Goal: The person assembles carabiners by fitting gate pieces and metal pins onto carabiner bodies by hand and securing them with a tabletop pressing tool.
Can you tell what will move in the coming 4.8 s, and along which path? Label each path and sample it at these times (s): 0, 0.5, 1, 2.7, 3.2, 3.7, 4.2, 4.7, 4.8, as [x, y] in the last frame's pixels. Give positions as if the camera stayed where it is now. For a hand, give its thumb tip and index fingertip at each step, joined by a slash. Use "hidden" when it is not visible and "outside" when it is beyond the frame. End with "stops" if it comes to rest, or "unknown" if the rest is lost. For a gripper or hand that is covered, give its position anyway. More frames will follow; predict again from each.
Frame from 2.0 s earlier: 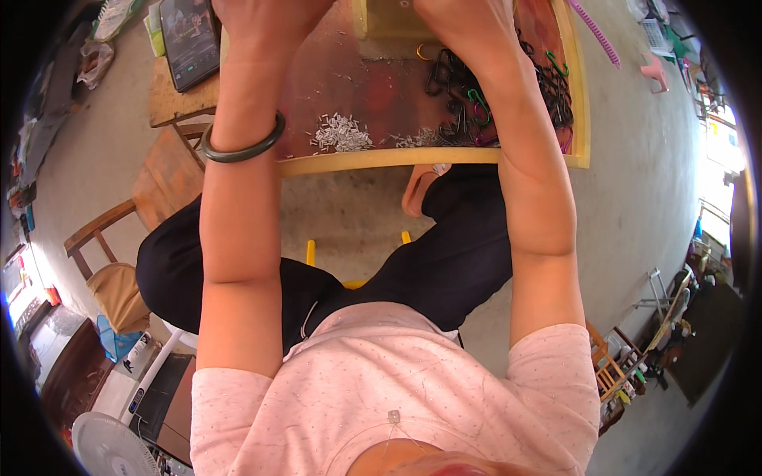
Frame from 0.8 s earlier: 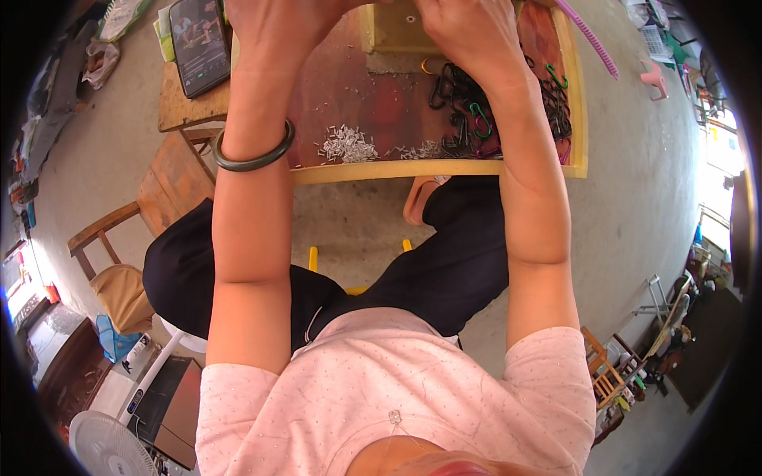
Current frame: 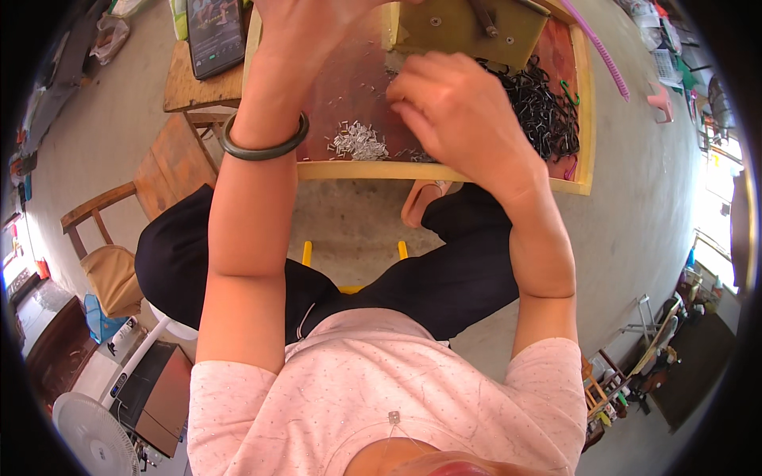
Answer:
left hand: outside outside outside outside outside outside outside [382, 3]/outside outside
right hand: [404, 101]/[408, 97] [384, 130]/[387, 127] [379, 126]/[379, 122] outside outside outside outside outside outside

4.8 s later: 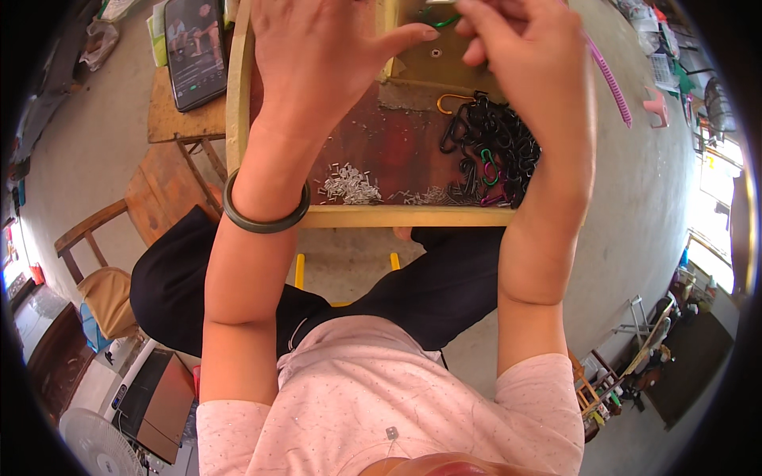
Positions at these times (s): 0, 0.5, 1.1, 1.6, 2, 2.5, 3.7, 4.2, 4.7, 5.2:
green carabiner body: [445, 20] [451, 7] [376, 26] [317, 51] [290, 114] [258, 121] [302, 126] [412, 53] [406, 49] [404, 49]
silver carabiner gate: hidden hidden hidden [319, 34] [271, 130] [267, 141] [290, 126] [409, 35] stops
left hand: [392, 22]/outside [258, 212]/[259, 202] [234, 189]/[232, 190] [234, 192]/[229, 184] [255, 161]/[254, 130] [254, 153]/[231, 139] [281, 136]/[273, 123] [398, 42]/[389, 34] [400, 35]/[388, 32] [400, 34]/[390, 27]
right hand: [468, 1]/outside outside outside [350, 32]/[325, 25] [299, 119]/[280, 104] [291, 135]/[277, 110] [316, 122]/[304, 102] [425, 34]/[430, 35] [429, 25]/[440, 25] [438, 34]/outside

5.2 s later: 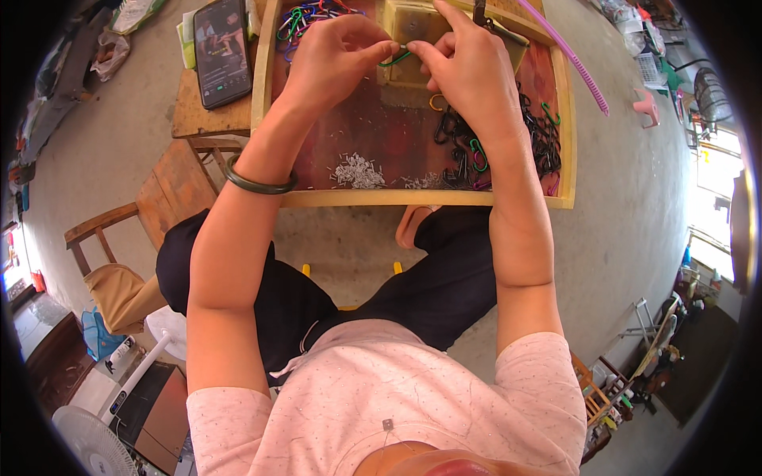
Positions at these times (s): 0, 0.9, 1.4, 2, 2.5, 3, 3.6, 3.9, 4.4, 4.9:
green carabiner body: [396, 57] [381, 46] [334, 92] [325, 102] [328, 77] [330, 80] [332, 77] [332, 77] [340, 85] [344, 90]
silver carabiner gate: [400, 48] hidden hidden [340, 104] [321, 85] [317, 91] [325, 89] [323, 89] [334, 95] [337, 91]
left hand: [392, 45]/[384, 41] [371, 39]/[367, 47] [317, 75]/[333, 103] [312, 89]/[335, 119] [324, 98]/[323, 93] [316, 102]/[309, 94] [315, 100]/[321, 92] [325, 100]/[324, 94] [322, 105]/[335, 104] [312, 102]/[338, 105]
right hand: [423, 42]/[441, 8] [421, 41]/[428, 13] [367, 74]/[343, 59] [357, 82]/[342, 80] [337, 104]/[341, 85] [347, 92]/[340, 80] [349, 90]/[342, 74] [352, 78]/[345, 60] [344, 89]/[337, 77] [346, 85]/[339, 80]

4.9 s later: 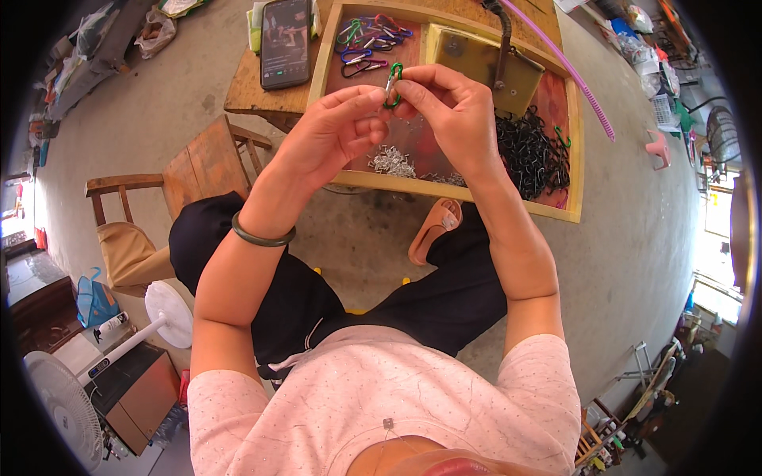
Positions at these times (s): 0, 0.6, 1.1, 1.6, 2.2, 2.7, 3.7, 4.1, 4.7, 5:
green carabiner body: [395, 86] [392, 86] [391, 85] [388, 76] [373, 63] [385, 84] [402, 86] [446, 71] [507, 287] [516, 262]
silver carabiner gate: [389, 86] [384, 82] [381, 83] [381, 84] [367, 73] [372, 83] [371, 88] [336, 83] [356, 105] [369, 119]
left hand: [369, 89]/[388, 97] [371, 87]/[384, 87] [380, 91]/[375, 86] [382, 91]/[370, 90] [371, 83]/[363, 80] [368, 90]/[369, 86] [367, 96]/[368, 90] [328, 93]/[334, 86] [303, 112]/[316, 97] [313, 126]/[327, 109]
right hand: [398, 82]/[391, 78] [398, 87]/[394, 83] [399, 88]/[404, 76] [389, 88]/[397, 79] [380, 99]/[385, 89] [421, 126]/[426, 123] [405, 85]/[404, 84] [455, 78]/[452, 68] [510, 289]/[510, 287] [519, 266]/[520, 265]

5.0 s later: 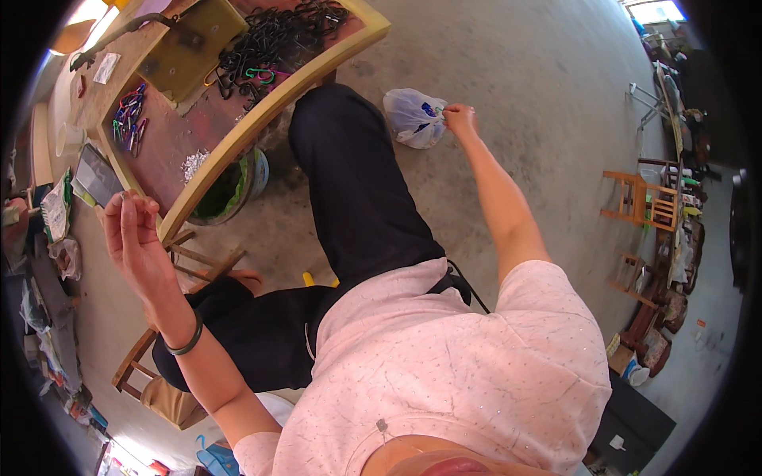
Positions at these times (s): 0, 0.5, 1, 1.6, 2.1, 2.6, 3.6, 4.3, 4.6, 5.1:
orange carabiner body: hidden hidden hidden hidden [167, 95] [167, 95] [183, 89] [151, 99] [133, 106] [101, 156]
small metal pin: hidden hidden hidden [107, 155] [134, 71] [136, 67] [130, 74] stops
left hand: [123, 210]/[121, 194] [144, 185]/[143, 173] [127, 184]/[128, 175] [134, 162]/[131, 149] [116, 168]/[121, 160] [109, 172]/[115, 166] [110, 174]/[118, 168] [121, 169]/[129, 163] [133, 157]/[143, 151] [139, 152]/[144, 153]
right hand: [442, 111]/[443, 110] [340, 50]/[335, 44] [138, 168]/[116, 166] [128, 121]/[123, 118] [139, 50]/[147, 54] [144, 49]/[151, 51] [216, 68]/[214, 67] [218, 79]/[215, 79] [173, 79]/[166, 75] [153, 142]/[112, 132]

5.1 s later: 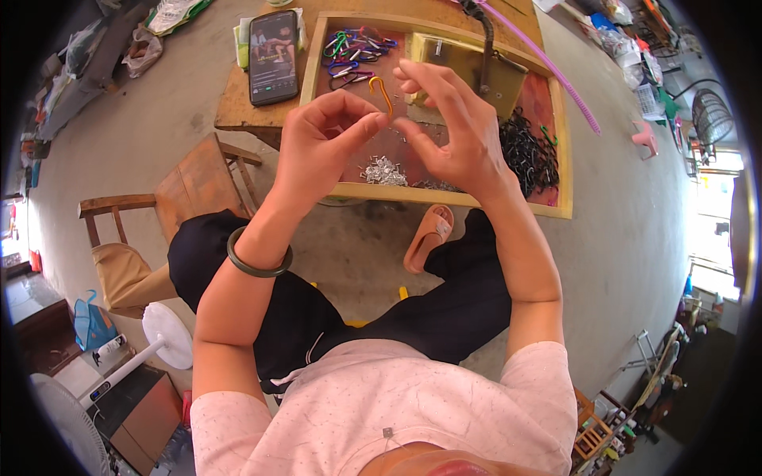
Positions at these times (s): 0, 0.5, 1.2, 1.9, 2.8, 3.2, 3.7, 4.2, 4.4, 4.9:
orange carabiner body: [382, 93] [395, 94] [467, 52] [454, 39] hidden hidden hidden hidden hidden hidden
left hand: [380, 118]/[377, 121] [378, 102]/[382, 117] [380, 84]/[383, 95] [443, 51]/[424, 48] [433, 60]/[400, 80] [413, 111]/[408, 61] [418, 56]/[395, 17] stops
right hand: [400, 129]/[394, 77] [398, 122]/[386, 64] [453, 69]/[462, 31] [441, 58]/[450, 22] [467, 41]/[480, 12] [455, 45]/[446, 14] [452, 44]/[442, 13] [451, 51]/[442, 10] stops

